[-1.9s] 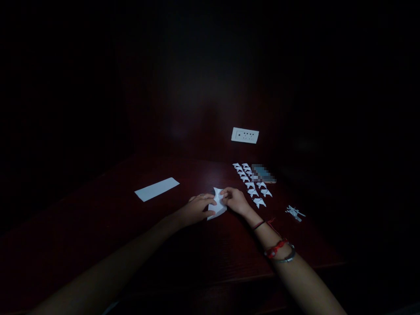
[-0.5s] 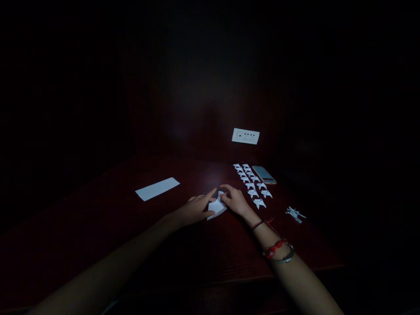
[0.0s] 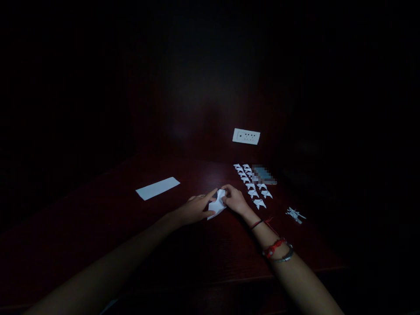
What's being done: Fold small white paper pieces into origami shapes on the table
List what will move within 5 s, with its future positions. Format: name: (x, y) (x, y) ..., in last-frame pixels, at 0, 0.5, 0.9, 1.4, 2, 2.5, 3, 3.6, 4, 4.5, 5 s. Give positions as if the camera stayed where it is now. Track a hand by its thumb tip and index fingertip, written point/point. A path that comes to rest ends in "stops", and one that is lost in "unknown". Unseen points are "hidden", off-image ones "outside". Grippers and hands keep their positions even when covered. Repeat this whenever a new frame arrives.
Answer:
partly folded white origami paper: (217, 205) (217, 205) (217, 205) (211, 204) (210, 198) (210, 199) (211, 198) (213, 195) (211, 195) (213, 199) (212, 200)
left hand: (215, 214)/(218, 189) (215, 213)/(219, 190) (215, 213)/(219, 189) (213, 195)/(213, 190) (209, 194)/(210, 192) (213, 192)/(213, 193) (213, 193)/(216, 188) (213, 190)/(216, 190) stops
right hand: (226, 198)/(221, 190) (225, 195)/(222, 189) (226, 197)/(221, 194) (221, 196)/(217, 195) (218, 193)/(216, 189) (218, 191)/(216, 192) (220, 189)/(218, 190) stops

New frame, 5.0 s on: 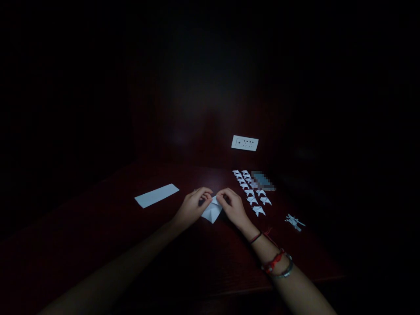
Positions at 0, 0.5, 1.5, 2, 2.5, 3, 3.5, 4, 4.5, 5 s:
partly folded white origami paper: (213, 209) (209, 210) (212, 214) (211, 216) (211, 217) (211, 218) (216, 219) (208, 206) stops
left hand: (211, 198)/(214, 195) (208, 198)/(211, 195) (212, 205)/(212, 206) (214, 205)/(212, 208) (209, 204)/(208, 208) (206, 207)/(203, 211) (209, 218)/(213, 216) (203, 214)/(205, 207) (208, 215)/(207, 202) (210, 216)/(209, 202)
right hand: (220, 197)/(217, 199) (217, 202)/(214, 201) (218, 200)/(217, 203) (218, 201)/(217, 204) (217, 205)/(216, 207) (219, 210)/(215, 206) (221, 206)/(220, 201) (221, 210)/(221, 197) (219, 210)/(218, 199) (221, 209)/(220, 190)

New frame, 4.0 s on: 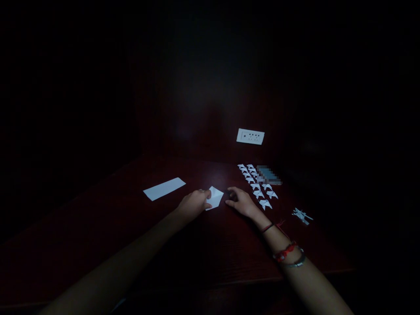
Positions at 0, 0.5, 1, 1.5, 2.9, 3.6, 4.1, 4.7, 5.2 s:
partly folded white origami paper: (215, 198) (215, 198) (217, 199) (218, 201) (219, 202) (220, 203) (220, 204) (218, 204) (216, 208)
left hand: (210, 206)/(211, 199) (214, 207)/(213, 194) (216, 208)/(215, 194) (218, 208)/(215, 200) (220, 210)/(217, 200) (220, 209)/(221, 191) (220, 208)/(220, 195) (215, 198)/(214, 194) (209, 202)/(211, 200)
right hand: (227, 202)/(227, 190) (225, 202)/(223, 191) (227, 201)/(225, 183) (226, 202)/(224, 183) (226, 201)/(221, 189) (227, 199)/(221, 188) (223, 199)/(218, 195) (222, 198)/(223, 198) (224, 203)/(224, 201)

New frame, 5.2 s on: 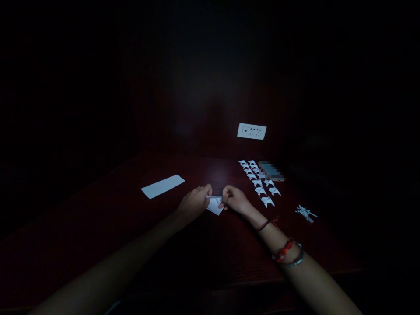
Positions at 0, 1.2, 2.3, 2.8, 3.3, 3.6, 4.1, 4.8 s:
partly folded white origami paper: (215, 205) (217, 196) (217, 183) (219, 181) (219, 178) (220, 177) (220, 178) (218, 186)
left hand: (207, 198)/(210, 197) (210, 194)/(213, 187) (215, 189)/(216, 184) (216, 189)/(219, 184) (217, 186)/(217, 182) (218, 188)/(218, 184) (216, 187)/(218, 186) (218, 188)/(218, 188)
right hand: (223, 200)/(223, 197) (225, 193)/(218, 190) (224, 186)/(221, 184) (225, 185)/(221, 183) (225, 184)/(221, 184) (226, 184)/(222, 184) (225, 184)/(221, 185) (224, 186)/(221, 187)

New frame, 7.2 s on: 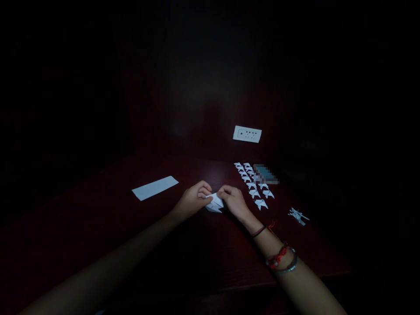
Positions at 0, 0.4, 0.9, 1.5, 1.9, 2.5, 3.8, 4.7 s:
left hand: (212, 199)/(210, 193) (210, 195)/(210, 189) (211, 205)/(211, 201) (210, 199)/(208, 201) (208, 198)/(208, 202) (207, 200)/(207, 201) (207, 211)/(217, 207) (200, 207)/(217, 207)
right hand: (219, 193)/(218, 199) (215, 199)/(214, 195) (215, 201)/(216, 201) (217, 196)/(218, 201) (217, 198)/(215, 201) (217, 205)/(212, 194) (221, 203)/(219, 206) (223, 197)/(223, 198)

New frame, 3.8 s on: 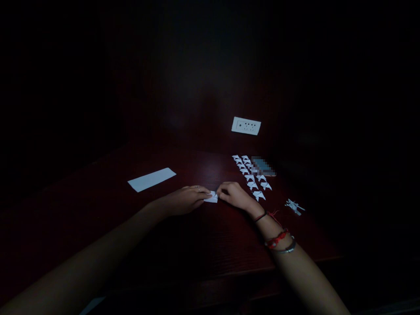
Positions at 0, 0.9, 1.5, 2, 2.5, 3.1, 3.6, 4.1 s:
left hand: (204, 201)/(215, 197) (197, 198)/(215, 198) (199, 199)/(217, 198) (203, 198)/(219, 197) (195, 197)/(215, 197) (192, 195)/(216, 195) (191, 196)/(213, 196) (193, 199)/(214, 194)
right hand: (219, 193)/(217, 196) (221, 188)/(221, 189) (219, 192)/(216, 189) (220, 190)/(217, 189) (222, 194)/(215, 196) (221, 197)/(213, 198) (227, 197)/(218, 199) (221, 193)/(215, 191)

